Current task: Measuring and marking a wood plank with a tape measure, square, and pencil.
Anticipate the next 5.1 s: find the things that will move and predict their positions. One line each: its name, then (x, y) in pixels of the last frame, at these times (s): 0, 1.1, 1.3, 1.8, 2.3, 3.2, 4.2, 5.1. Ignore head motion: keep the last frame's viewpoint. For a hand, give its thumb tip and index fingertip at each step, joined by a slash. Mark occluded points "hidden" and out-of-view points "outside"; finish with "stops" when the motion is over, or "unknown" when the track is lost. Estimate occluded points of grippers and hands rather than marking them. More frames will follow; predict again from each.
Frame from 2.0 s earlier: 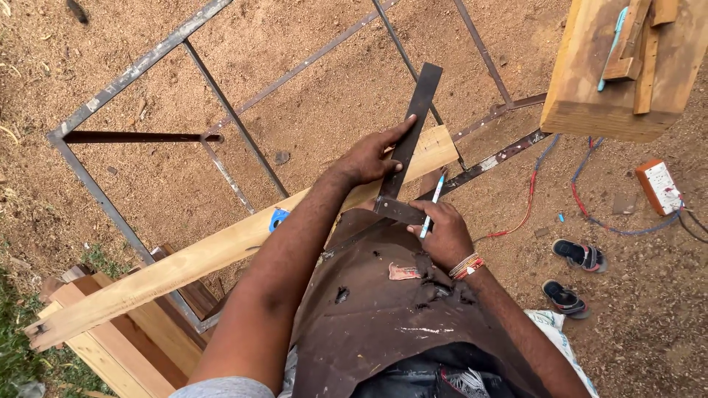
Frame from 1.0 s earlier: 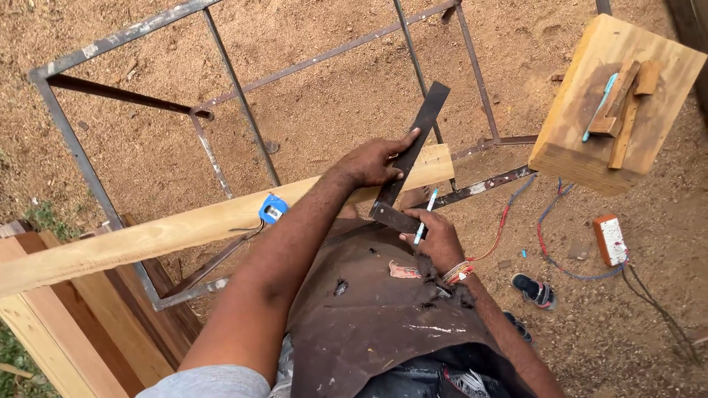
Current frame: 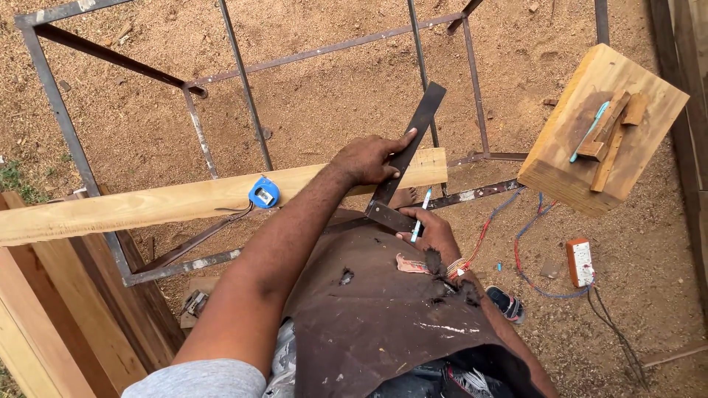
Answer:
light blue and white pen: (421, 216) (427, 214) (457, 212) (433, 176) (430, 187) (458, 207) (488, 134) (488, 134)
left hand: (400, 177)/(415, 132) (401, 180)/(413, 133) (401, 180)/(413, 133) (400, 178)/(413, 131) (401, 178)/(413, 133) (407, 183)/(405, 135) (420, 177)/(371, 150) (419, 175)/(372, 147)
right hand: (395, 239)/(401, 212) (401, 236)/(410, 211) (438, 207)/(438, 194) (427, 171)/(426, 158) (425, 183)/(424, 173) (438, 213)/(442, 206) (470, 148)/(474, 140) (471, 148)/(476, 141)

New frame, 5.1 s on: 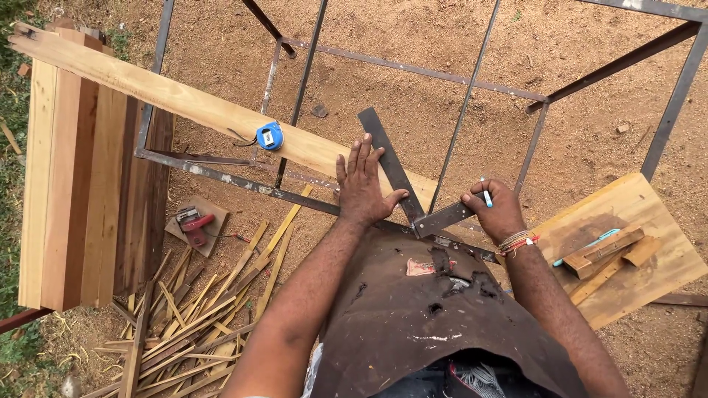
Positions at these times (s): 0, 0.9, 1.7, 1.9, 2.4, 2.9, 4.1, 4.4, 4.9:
light blue and white pen: (486, 193) (485, 197) (482, 199) (491, 192) (435, 185) (457, 200) (440, 179) (445, 185) (426, 188)
right hand: (464, 198)/(472, 195) (463, 200)/(471, 197) (460, 202)/(468, 200) (468, 193)/(475, 189) (425, 187)/(427, 170) (437, 211)/(448, 194) (424, 183)/(424, 166) (434, 185)/(432, 165) (416, 187)/(413, 173)

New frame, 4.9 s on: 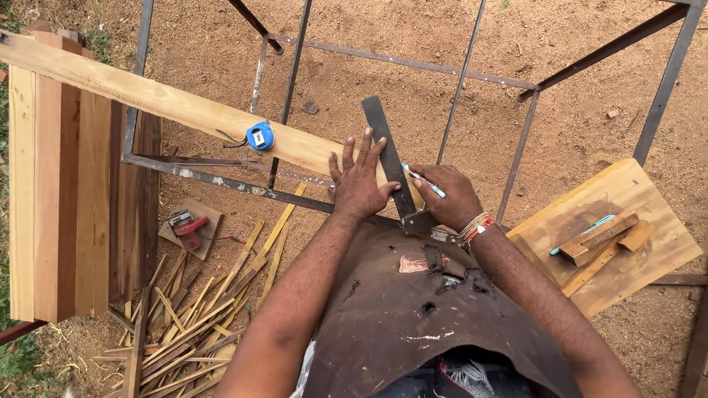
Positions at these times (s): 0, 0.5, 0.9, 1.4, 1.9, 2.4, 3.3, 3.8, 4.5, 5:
dark metal try square: (393, 173) (393, 172) (393, 172) (393, 172) (393, 172) (375, 167) (385, 165) (388, 162) stops
light blue and white pen: (424, 181) (425, 179) (428, 184) (436, 185) (449, 207) (416, 222) (406, 229) (419, 224) (398, 224) (391, 224)
right hand: (414, 181)/(411, 167) (416, 178)/(411, 165) (420, 183)/(412, 173) (429, 182)/(421, 176) (424, 224)/(436, 214) (393, 225)/(410, 226) (390, 218)/(398, 224) (401, 216)/(409, 224) (374, 220)/(386, 221) (371, 216)/(381, 219)

